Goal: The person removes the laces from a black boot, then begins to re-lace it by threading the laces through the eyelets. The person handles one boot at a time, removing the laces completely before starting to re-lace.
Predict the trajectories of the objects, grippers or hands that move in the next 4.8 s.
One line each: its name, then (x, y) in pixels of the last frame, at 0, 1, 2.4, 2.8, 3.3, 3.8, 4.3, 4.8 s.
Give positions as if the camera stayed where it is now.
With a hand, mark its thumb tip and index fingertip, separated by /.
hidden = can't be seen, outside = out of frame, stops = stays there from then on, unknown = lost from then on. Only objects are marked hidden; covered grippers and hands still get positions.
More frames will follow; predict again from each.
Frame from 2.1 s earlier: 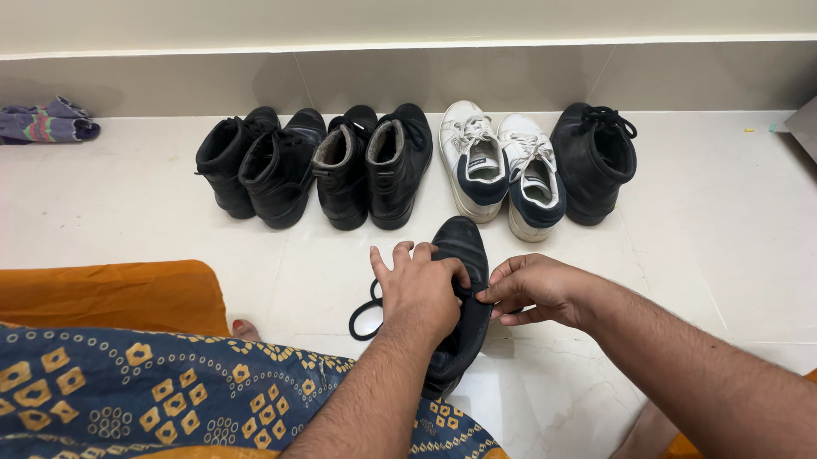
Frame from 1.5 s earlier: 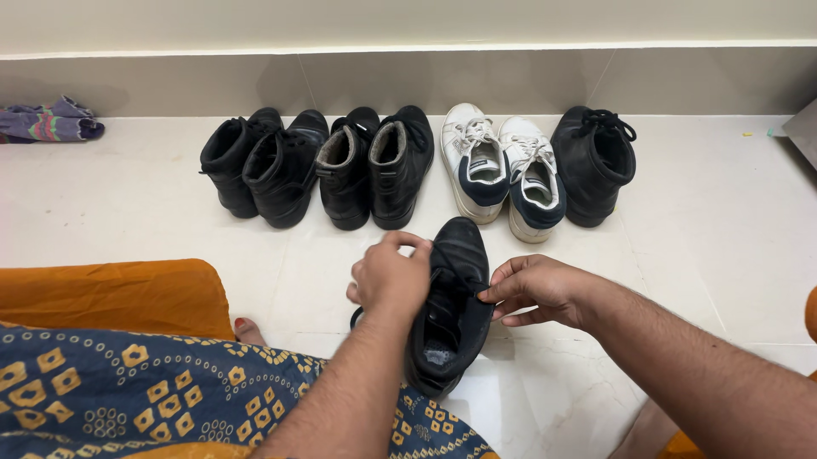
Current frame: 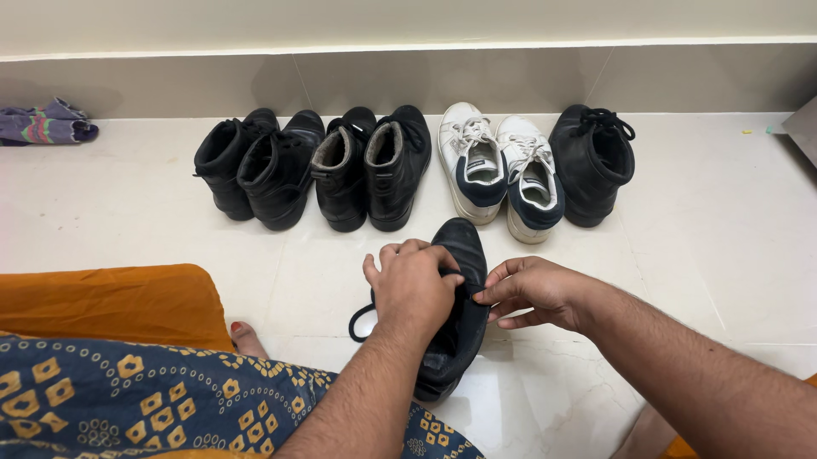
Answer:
black bootlace: (363, 319) (336, 299) (336, 299) (336, 299) (433, 268) (478, 260) (476, 277) (436, 270)
left hand: (459, 282)/(451, 274) (428, 263)/(386, 257) (416, 261)/(389, 264) (416, 262)/(393, 269) (416, 260)/(399, 272) (410, 260)/(396, 273) (417, 261)/(400, 275) (422, 261)/(404, 278)
right hand: (479, 298)/(490, 288) (473, 289)/(486, 281) (499, 297)/(495, 301) (446, 261)/(448, 250) (448, 275)/(456, 270) (529, 255)/(536, 258) (463, 260)/(465, 253) (445, 281)/(449, 275)

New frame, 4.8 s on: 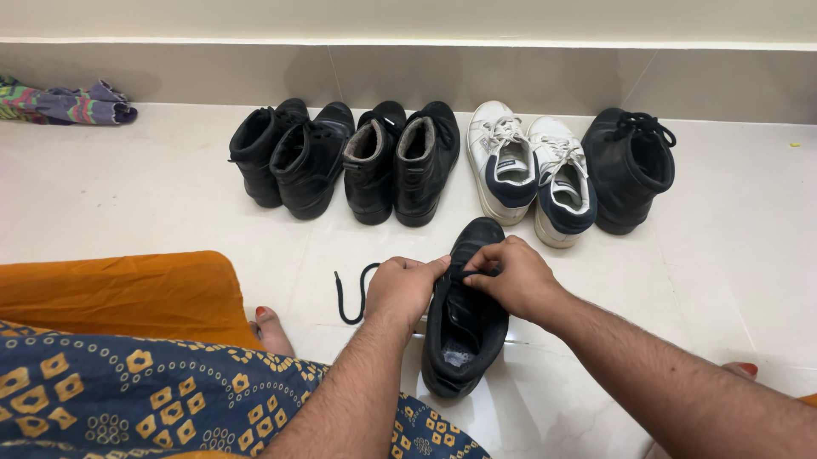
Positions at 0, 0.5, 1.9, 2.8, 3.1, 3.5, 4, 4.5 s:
black leather boot: (466, 309) (465, 307) (466, 308) (467, 312) (472, 313) (486, 317) (490, 319) (482, 317)
black bootlace: (460, 272) (509, 261) (514, 270) (363, 291) stops
left hand: (447, 262)/(427, 278) (441, 261)/(423, 278) (444, 259)/(426, 276) (456, 269)/(454, 260) (454, 276)/(464, 266) (467, 301)/(481, 288) (471, 304)/(472, 295) (476, 275)/(468, 273)
right hand: (467, 284)/(472, 277) (542, 262)/(546, 262) (523, 264)/(529, 266) (479, 276)/(498, 285) (502, 288)/(504, 283) (507, 293)/(508, 282) stops

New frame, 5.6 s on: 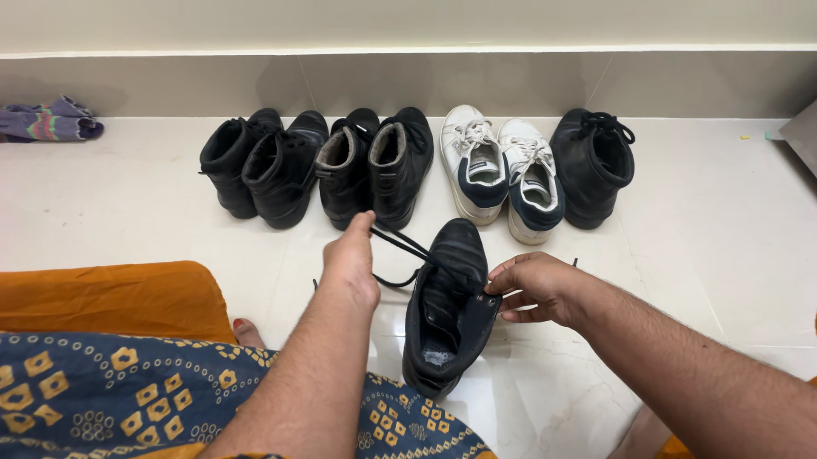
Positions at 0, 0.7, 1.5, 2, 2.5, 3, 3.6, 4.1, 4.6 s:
black leather boot: (449, 310) (451, 309) (466, 316) (468, 316) (451, 309) stops
black bootlace: (402, 249) (361, 254) (350, 287) (351, 286) (421, 242) (374, 270) (349, 275) stops
left hand: (373, 213)/(367, 234) (285, 230)/(280, 259) (453, 292)/(467, 279) (452, 296)/(451, 291) (415, 232)/(407, 233) (335, 240)/(329, 247) (418, 260)/(402, 276) (424, 271)/(407, 278) (413, 269)/(398, 281)
right hand: (490, 289)/(492, 281) (491, 288)/(491, 281) (490, 291)/(490, 282) (485, 291)/(487, 280) (489, 288)/(489, 279) (489, 285)/(489, 280) (476, 274)/(474, 276) (455, 288)/(454, 281) (454, 281)/(464, 274)

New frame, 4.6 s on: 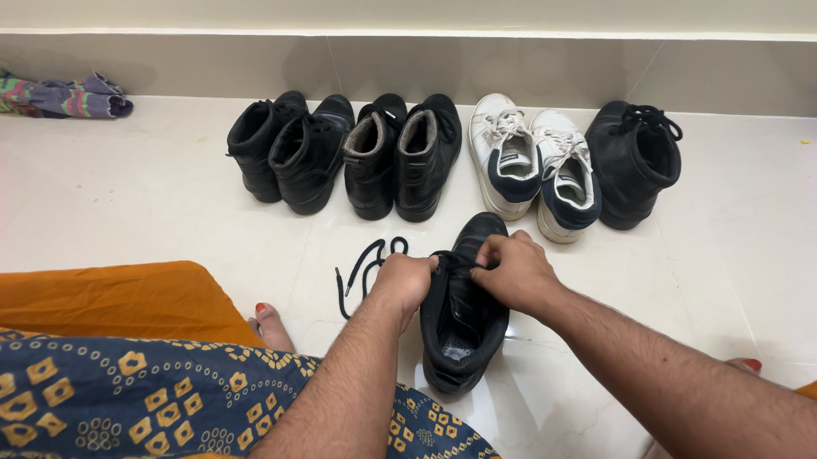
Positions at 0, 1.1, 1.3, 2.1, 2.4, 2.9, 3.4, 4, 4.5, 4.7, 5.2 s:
black bootlace: (373, 266) (422, 251) (426, 252) (463, 260) (496, 263) (543, 303) (525, 296) (458, 257) (485, 249) (497, 251) (519, 273)
left hand: (432, 263)/(416, 274) (426, 260)/(422, 277) (430, 260)/(421, 275) (434, 262)/(427, 279) (431, 261)/(426, 278) (426, 262)/(418, 278) (433, 261)/(436, 253) (446, 266)/(452, 264) (442, 264)/(449, 263) stops
right hand: (473, 277)/(483, 270) (539, 266)/(551, 264) (489, 261)/(495, 254) (503, 262)/(507, 258) (556, 261)/(561, 262) (612, 297)/(627, 307) (506, 246)/(506, 247) (473, 269)/(467, 252) (507, 244)/(504, 244) (530, 249)/(526, 251) (578, 282)/(570, 284)

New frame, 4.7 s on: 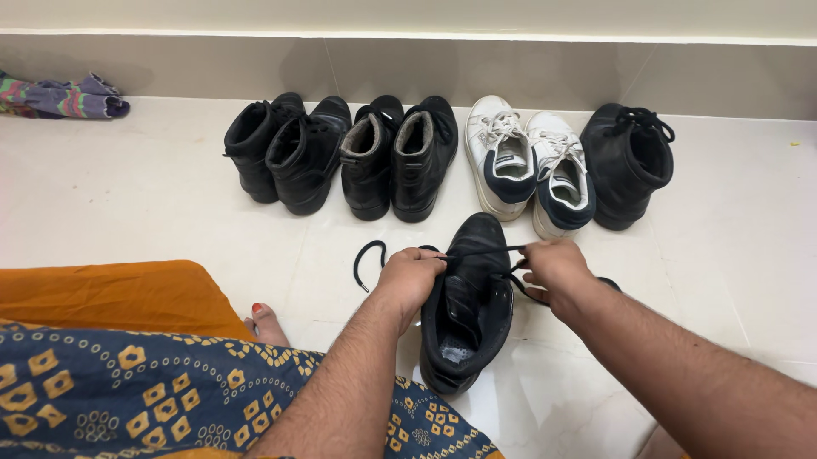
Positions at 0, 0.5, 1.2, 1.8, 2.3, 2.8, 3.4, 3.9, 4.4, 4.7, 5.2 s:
black bootlace: (495, 252) (517, 275) (454, 257) (451, 246) (538, 256) (570, 282) (546, 302) (597, 276) (576, 271) (529, 277) (535, 289)
right hand: (528, 250)/(524, 253) (576, 283)/(568, 285) (471, 258)/(457, 252) (503, 225)/(502, 213) (598, 225)/(608, 214) (664, 291)/(666, 280) (534, 250)/(532, 248) (467, 261)/(457, 248) (499, 251)/(494, 248) (552, 244)/(551, 249) (559, 266)/(563, 260)

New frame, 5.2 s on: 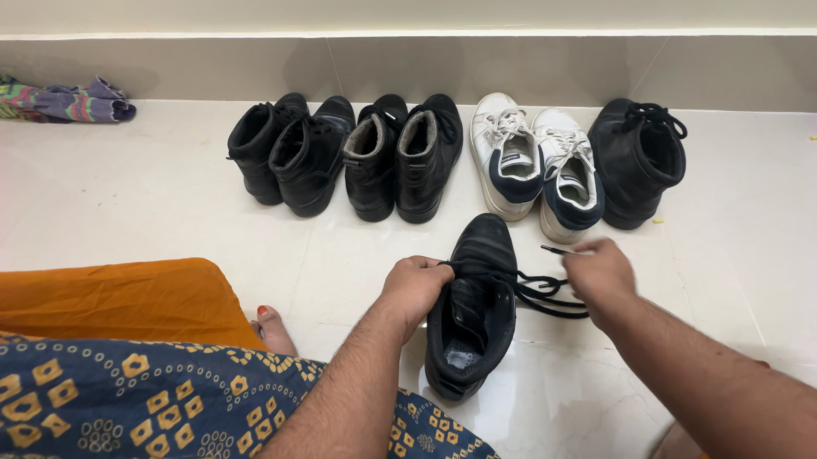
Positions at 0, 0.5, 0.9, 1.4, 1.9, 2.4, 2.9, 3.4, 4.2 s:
black bootlace: (543, 288) (583, 274) (532, 276) (544, 273) (537, 299) (528, 281) (552, 280) (578, 275) (544, 280)
right hand: (566, 264)/(571, 258) (480, 263)/(477, 256) (527, 235)/(524, 228) (616, 265)/(613, 260) (477, 260)/(472, 248) (510, 243)/(503, 240) (591, 261)/(580, 254) (475, 264)/(464, 250) (550, 242)/(543, 242)

